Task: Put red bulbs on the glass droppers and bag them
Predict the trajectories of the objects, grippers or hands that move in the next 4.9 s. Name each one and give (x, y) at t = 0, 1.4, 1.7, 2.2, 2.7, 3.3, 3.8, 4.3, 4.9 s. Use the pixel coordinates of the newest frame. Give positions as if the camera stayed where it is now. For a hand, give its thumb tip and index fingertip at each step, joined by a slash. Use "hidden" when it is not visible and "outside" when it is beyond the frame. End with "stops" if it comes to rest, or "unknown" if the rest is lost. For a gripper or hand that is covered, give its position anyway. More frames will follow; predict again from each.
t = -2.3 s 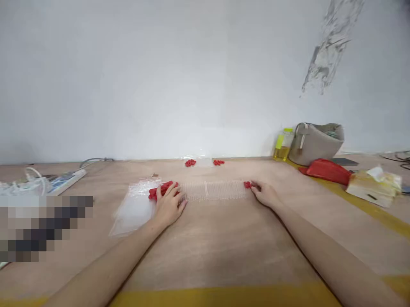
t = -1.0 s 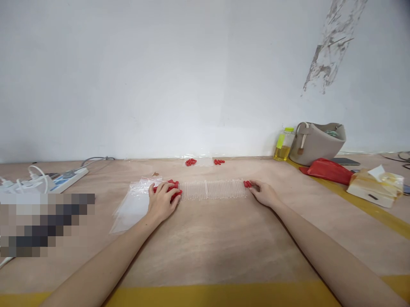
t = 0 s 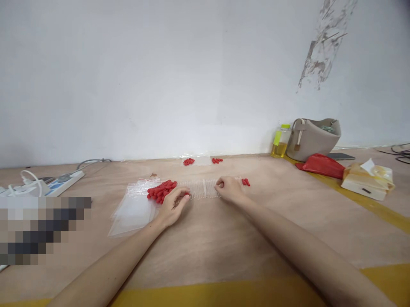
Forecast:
red rubber bulb: (187, 195) (192, 197) (196, 200) (198, 200) (198, 200) (198, 201) (201, 205) stops
clear glass dropper tube: (217, 188) (226, 190) (215, 197) (208, 200) (209, 201) (208, 201) (209, 204) (208, 203) (208, 206)
left hand: (188, 196)/(191, 194) (195, 199)/(197, 197) (199, 203)/(200, 202) (201, 203)/(204, 201) (202, 202)/(204, 202) (202, 203)/(205, 201) (203, 207)/(206, 206) (203, 206)/(203, 207) (204, 208)/(203, 211)
right hand: (217, 185)/(218, 187) (227, 188)/(222, 186) (218, 199)/(213, 199) (216, 204)/(211, 203) (215, 204)/(208, 201) (217, 203)/(208, 199) (216, 203)/(209, 202) (216, 202)/(211, 205) (213, 205)/(212, 211)

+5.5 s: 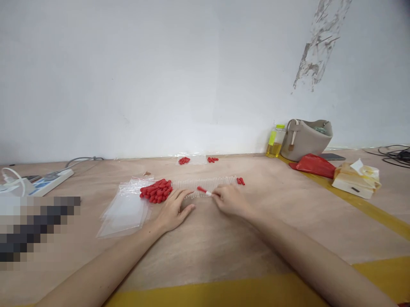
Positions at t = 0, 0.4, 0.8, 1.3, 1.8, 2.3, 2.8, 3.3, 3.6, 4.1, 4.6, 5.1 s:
red rubber bulb: (201, 189) (233, 173) stops
clear glass dropper tube: (210, 194) (238, 181) (236, 185) stops
clear glass dropper tube: hidden hidden hidden hidden hidden hidden hidden hidden hidden (229, 189) (225, 199) (228, 216)
left hand: (193, 205)/(196, 194) (192, 205)/(196, 201) (192, 206)/(195, 204) (192, 206)/(196, 205) (196, 204)/(197, 203) (230, 201)/(225, 175) (232, 200)/(228, 177) (236, 203)/(230, 179) (236, 208)/(231, 185) (232, 192)/(231, 181) (220, 223)/(226, 212) (228, 218)/(224, 213)
right hand: (214, 194)/(214, 199) (237, 178)/(239, 183) (235, 180)/(239, 186) (241, 178)/(245, 183) unknown

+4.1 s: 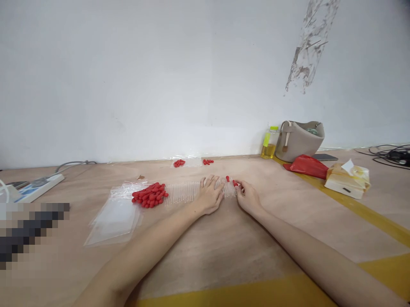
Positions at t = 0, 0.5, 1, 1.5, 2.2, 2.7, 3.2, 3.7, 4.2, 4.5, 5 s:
red rubber bulb: (240, 186) (232, 189) (231, 186) (219, 199) (213, 206) (213, 211) (212, 213) (216, 192) (227, 171) (226, 174) (226, 179)
clear glass dropper tube: (224, 193) (219, 203) (222, 220) (201, 202) (203, 207) (204, 212) (204, 214) (208, 202) (228, 183) (229, 189) (229, 189)
left hand: (226, 196)/(226, 185) (213, 228)/(219, 216) (221, 223)/(217, 217) (194, 205)/(198, 204) (198, 211)/(204, 209) (200, 215)/(204, 214) (201, 216)/(206, 217) (203, 215)/(208, 207) (200, 216)/(203, 217) (199, 216)/(202, 218) (197, 214)/(193, 216)
right hand: (238, 187)/(234, 182) (234, 188)/(233, 184) (231, 190)/(229, 186) (221, 204)/(218, 201) (213, 212)/(209, 210) (213, 213)/(207, 214) (211, 216)/(207, 216) (216, 195)/(215, 188) (226, 175)/(225, 174) (227, 176)/(228, 173) (231, 182)/(238, 186)

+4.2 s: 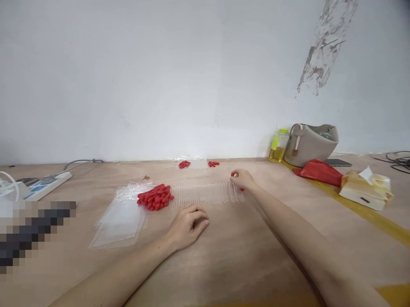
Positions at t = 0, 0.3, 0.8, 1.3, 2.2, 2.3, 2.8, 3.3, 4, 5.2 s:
red rubber bulb: (235, 175) (235, 178) (234, 183) stops
red rubber bulb: (242, 189) (242, 189) (242, 188) (242, 185) (240, 183) (239, 183) (206, 199) (215, 206) (215, 209) (213, 219)
clear glass dropper tube: hidden hidden hidden hidden hidden hidden (195, 200) (203, 206) (204, 208) (205, 218)
left hand: (207, 222)/(210, 223) (206, 222)/(209, 223) (203, 219)/(200, 221) (204, 222)/(205, 224) (205, 221)/(206, 224) (206, 218)/(206, 219) (195, 204)/(197, 199) (195, 210)/(201, 207) (193, 212)/(203, 207) (199, 219)/(209, 216)
right hand: (233, 178)/(232, 177) (234, 179)/(235, 176) (238, 185)/(245, 190) (243, 187)/(243, 189) unknown

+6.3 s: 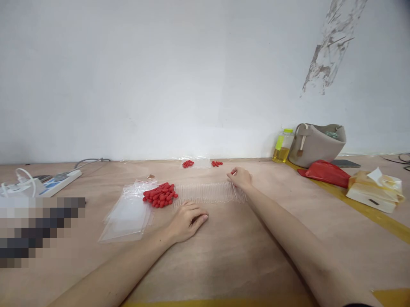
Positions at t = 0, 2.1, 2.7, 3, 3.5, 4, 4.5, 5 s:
red rubber bulb: (233, 173) (232, 182) stops
red rubber bulb: hidden (173, 193) (196, 200) (199, 203) (199, 207) (200, 215) (201, 219) (211, 187)
clear glass dropper tube: hidden hidden (223, 181) (212, 198) (209, 207) (209, 213) (210, 217) (221, 194)
left hand: (206, 217)/(209, 218) (173, 195)/(170, 192) (193, 201)/(195, 199) (199, 207)/(203, 204) (202, 209)/(205, 210) (204, 216)/(206, 220) (204, 221)/(206, 224) (196, 211)/(194, 201)

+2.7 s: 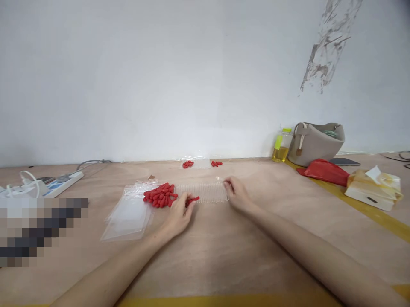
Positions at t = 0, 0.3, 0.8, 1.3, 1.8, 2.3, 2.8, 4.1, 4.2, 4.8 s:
red rubber bulb: (237, 182) (237, 182) (237, 182) (237, 182) (237, 182) (237, 182) hidden (237, 184) (239, 184) (247, 184)
red rubber bulb: (195, 200) (198, 203) (198, 207) (199, 215) (200, 219) (209, 187) (228, 179) stops
red rubber bulb: (188, 201) (187, 202) (186, 203) (185, 205) (185, 205) (183, 207) (183, 206) (195, 211) stops
clear glass dropper tube: (240, 193) (240, 193) (240, 193) (240, 193) (240, 193) hidden hidden (243, 193) (244, 194) (249, 195)
clear glass dropper tube: (222, 181) (211, 198) (208, 207) (208, 213) (209, 216) (220, 193) (232, 189) (230, 192) stops
left hand: (192, 201)/(194, 199) (198, 206)/(202, 204) (201, 209)/(204, 210) (203, 215)/(205, 219) (203, 220)/(205, 223) (195, 211)/(193, 201) (186, 207)/(183, 208) (200, 213)/(198, 215) stops
right hand: (227, 184)/(225, 185) (217, 203)/(215, 204) (214, 208)/(213, 210) (215, 210)/(213, 213) (212, 215)/(215, 222) (223, 195)/(223, 201) (230, 185)/(233, 190) (241, 188)/(245, 189) (241, 187)/(247, 189) (247, 179)/(247, 184)

